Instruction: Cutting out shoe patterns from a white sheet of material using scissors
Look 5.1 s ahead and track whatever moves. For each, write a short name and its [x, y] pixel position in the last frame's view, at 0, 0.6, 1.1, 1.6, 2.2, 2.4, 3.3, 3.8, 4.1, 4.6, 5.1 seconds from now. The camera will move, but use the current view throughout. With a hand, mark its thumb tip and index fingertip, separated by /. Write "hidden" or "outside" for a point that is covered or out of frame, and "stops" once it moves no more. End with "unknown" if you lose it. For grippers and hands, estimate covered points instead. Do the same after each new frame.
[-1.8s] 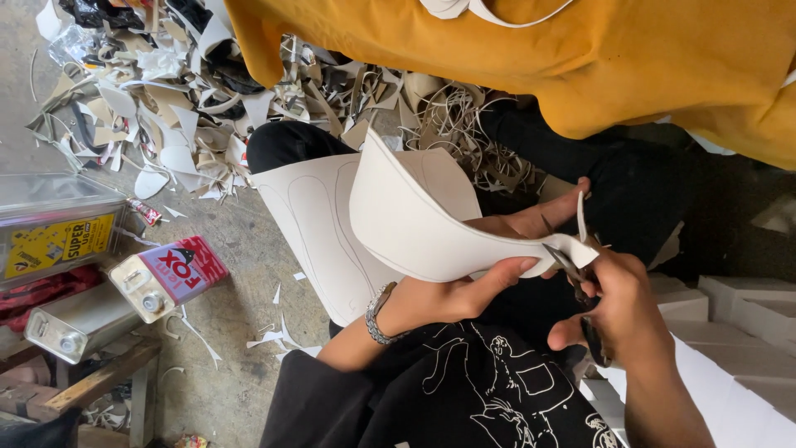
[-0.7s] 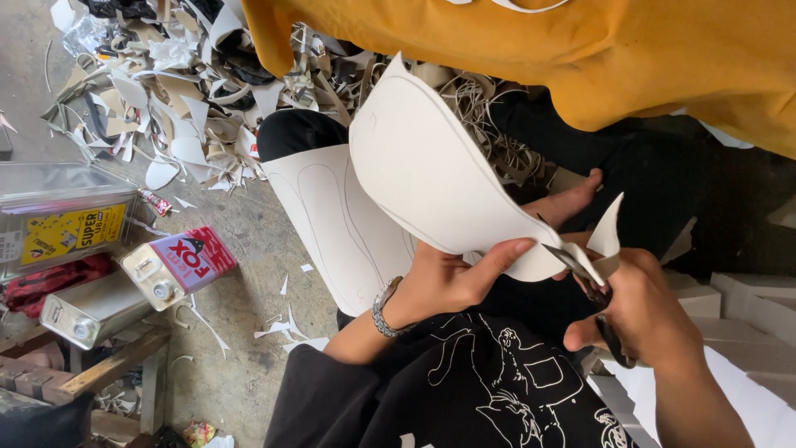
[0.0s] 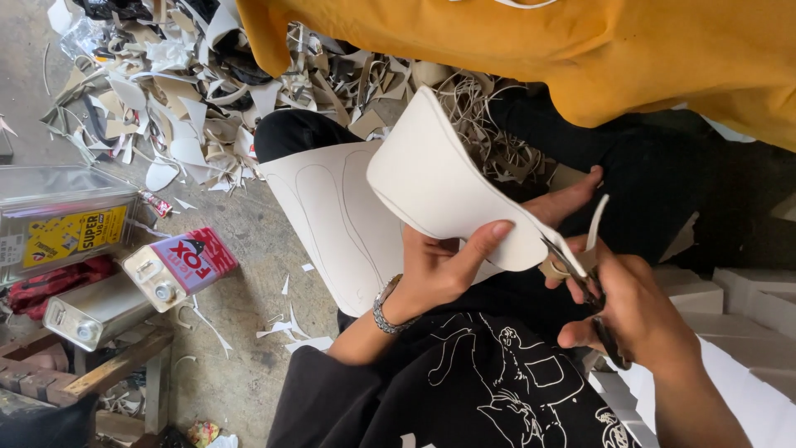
white insole-shaped cutout: [445, 193] [449, 184] [469, 184] [440, 180] [428, 165] [432, 167] [451, 186] [481, 187] [452, 181] [473, 181] [444, 165]
black-handled scissors: [588, 292] [583, 280] [586, 275] [580, 286] [568, 285] [564, 285] [590, 299] [516, 234] [534, 216] [522, 180] [518, 177]
left hand: [505, 238]/[499, 212] [514, 241]/[510, 220] [524, 249]/[524, 230] [504, 233]/[501, 234] [481, 209]/[479, 223] [483, 207]/[480, 226] [481, 221]/[488, 253] [506, 238]/[481, 218] [474, 211]/[479, 204] [496, 242]/[503, 225] [472, 204]/[484, 201]
right hand: [554, 351]/[554, 264] [551, 331]/[557, 274] [550, 328]/[575, 283] [552, 340]/[556, 263] [541, 319]/[537, 275] [543, 299]/[529, 276] [579, 325]/[541, 287] [476, 256]/[479, 205] [493, 233]/[501, 194] [504, 206]/[518, 169] [513, 213]/[540, 165]

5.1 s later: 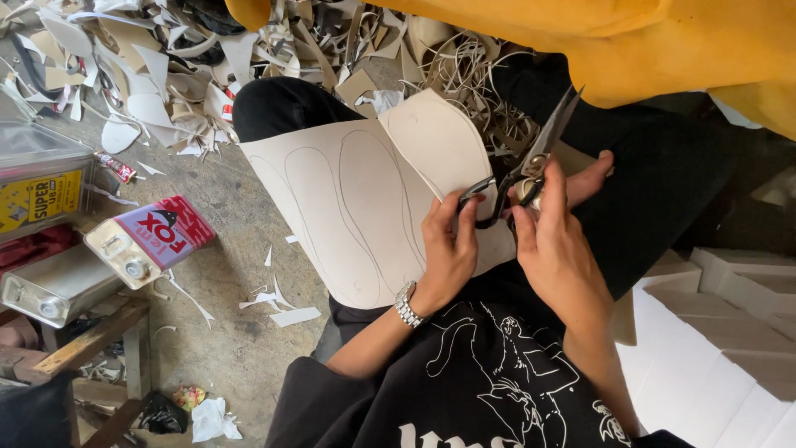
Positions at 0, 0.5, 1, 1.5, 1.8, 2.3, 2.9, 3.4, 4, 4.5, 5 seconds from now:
white insole-shaped cutout: [443, 156] [479, 160] [485, 150] [451, 144] [437, 143] [411, 147] [434, 149] [444, 151] [450, 158] [466, 169] [462, 169]
black-handled scissors: [525, 174] [518, 173] [526, 206] [540, 218] [576, 262] [528, 283] [523, 287] [522, 285] [527, 286] [535, 290] [532, 282]
left hand: [473, 201]/[485, 198] [481, 200]/[495, 201] [482, 200]/[503, 199] [475, 212]/[497, 184] [475, 203]/[469, 176] [467, 211]/[427, 173] [487, 215]/[452, 176] [489, 216]/[453, 177] [493, 220]/[456, 181] [501, 233]/[470, 196] [499, 234]/[465, 195]
right hand: [517, 213]/[550, 160] [534, 227]/[544, 179] [525, 241]/[524, 209] [501, 257]/[508, 189] [541, 278]/[553, 225] [511, 313]/[508, 275] [505, 312]/[502, 279] [508, 309]/[500, 275] [499, 297]/[504, 278] [499, 303]/[510, 264] [509, 301]/[511, 271]

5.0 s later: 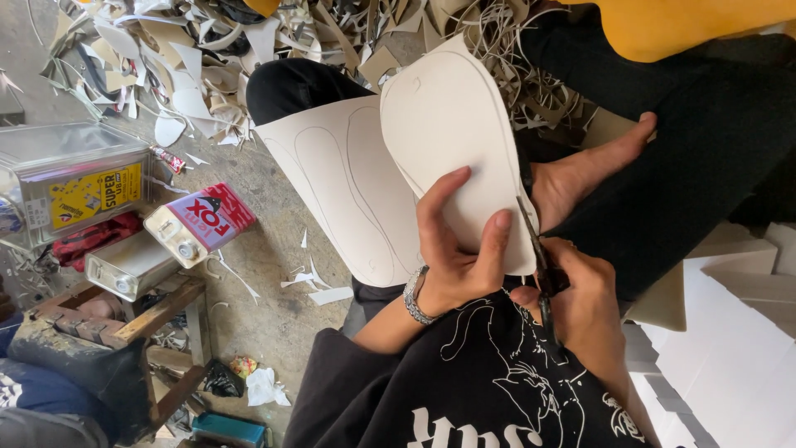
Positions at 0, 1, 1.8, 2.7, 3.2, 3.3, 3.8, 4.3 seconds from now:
white insole-shaped cutout: [456, 149] [503, 150] [478, 155] [463, 154] [459, 158] [464, 161] [481, 167] [489, 170]
black-handled scissors: [542, 268] [555, 267] [569, 275] [563, 271] [563, 274] [563, 270] [572, 280] [575, 278]
left hand: [500, 217]/[458, 177] [494, 175]/[493, 159] [519, 214]/[502, 207] [499, 205]/[484, 209] [499, 208]/[483, 217] [503, 212]/[486, 218] [516, 222]/[502, 212] [523, 230]/[508, 211]
right hand: [517, 287]/[520, 255] [515, 284]/[540, 257] [524, 296]/[549, 261] [518, 300]/[558, 225] [511, 295]/[552, 230] [514, 294]/[552, 233] [523, 307]/[562, 236] [519, 297]/[563, 234]

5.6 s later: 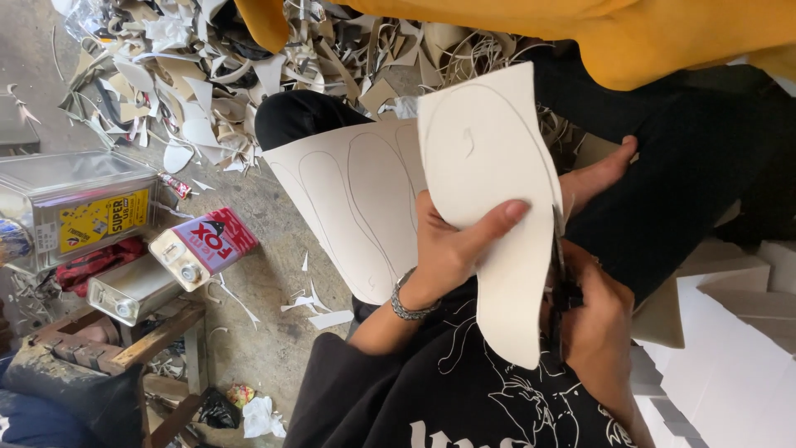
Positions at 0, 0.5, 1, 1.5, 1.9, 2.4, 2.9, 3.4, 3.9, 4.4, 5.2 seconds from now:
white insole-shaped cutout: [501, 205] [502, 212] [512, 230] [509, 229] [508, 230] [512, 228] [509, 241] [513, 248] [517, 259] [499, 270] [460, 260]
black-handled scissors: [562, 286] [572, 280] [578, 282] [581, 280] [583, 278] [588, 278] [583, 280] [587, 284] [601, 282] [604, 280] [602, 259]
left hand: [514, 222]/[509, 194] [527, 234]/[517, 206] [529, 247]/[521, 214] [529, 260]/[521, 218] [529, 266]/[523, 230] [524, 274]/[524, 239] [519, 252]/[517, 243] [519, 260]/[521, 250] [524, 271]/[530, 252] [504, 276]/[506, 267] [390, 235]/[428, 247]
right hand: [544, 298]/[554, 245] [545, 300]/[565, 239] [531, 298]/[570, 236] [530, 305]/[577, 240] [530, 313]/[575, 243] [535, 308]/[578, 241] [531, 317]/[575, 241] [533, 319]/[578, 251] [549, 326]/[593, 241] [561, 328]/[596, 239] [550, 294]/[587, 224]

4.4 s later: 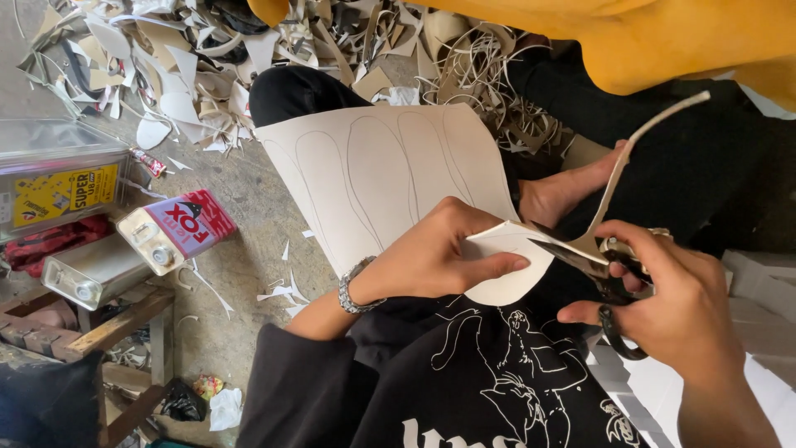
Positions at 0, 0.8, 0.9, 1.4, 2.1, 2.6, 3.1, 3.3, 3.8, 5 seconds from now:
white insole-shaped cutout: [510, 261] [468, 250] [447, 250] [440, 209] [439, 206] [444, 201] [451, 198] [452, 198] [467, 196] [477, 180]
black-handled scissors: [606, 276] [605, 256] [591, 248] [577, 254] [590, 270] [601, 274] [604, 271] [603, 272] [604, 268] [584, 265]
left hand: [515, 268]/[516, 259] [398, 222]/[434, 236] [410, 211]/[446, 219] [540, 220]/[548, 230] [531, 244]/[537, 234] [529, 258]/[539, 233] [529, 263]/[540, 234] [526, 264]/[542, 236] [519, 256]/[545, 239] [518, 222]/[507, 227]
right hand: [560, 322]/[600, 236] [552, 289]/[592, 220] [535, 276]/[583, 211] [519, 281]/[575, 217] [538, 313]/[582, 232] [546, 316]/[591, 227] [555, 317]/[591, 233] [555, 323]/[589, 232] [562, 300]/[596, 231] [548, 306]/[574, 242]

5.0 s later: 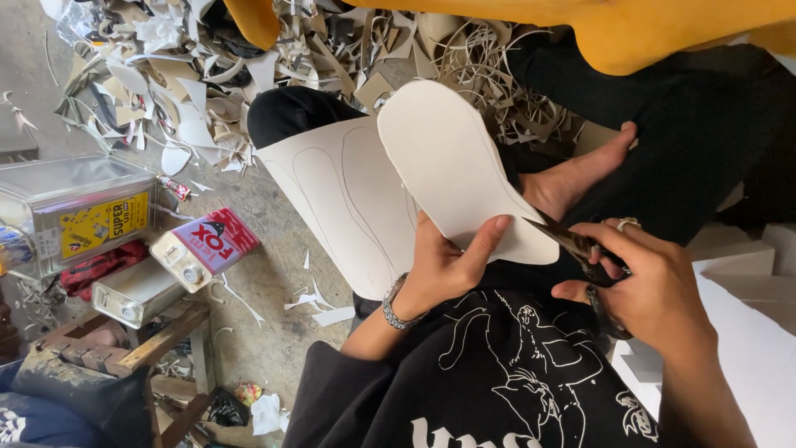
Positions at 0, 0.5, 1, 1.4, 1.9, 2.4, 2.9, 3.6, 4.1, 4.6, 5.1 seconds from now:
white insole-shaped cutout: [460, 184] [468, 188] [485, 190] [480, 188] [485, 186] [484, 196] [487, 199] [502, 225] [512, 238] [524, 236] [540, 264]
black-handled scissors: [585, 259] [588, 263] [585, 268] [581, 269] [576, 268] [565, 273] [558, 269] [556, 277] [558, 277] [565, 276] [566, 265]
left hand: [504, 223]/[494, 228] [511, 228]/[504, 213] [521, 230]/[513, 221] [520, 232]/[508, 224] [520, 235]/[513, 219] [517, 230]/[505, 253] [526, 233]/[521, 235] [522, 253]/[520, 241] [533, 259]/[534, 239] [512, 234]/[515, 184] [529, 217]/[515, 219]
right hand: [551, 304]/[573, 236] [553, 309]/[579, 241] [545, 308]/[571, 241] [546, 300]/[572, 244] [538, 303]/[571, 245] [521, 300]/[553, 260] [542, 298]/[551, 258] [548, 305]/[548, 245] [544, 290]/[537, 253] [543, 289]/[546, 247] [539, 282]/[549, 240]

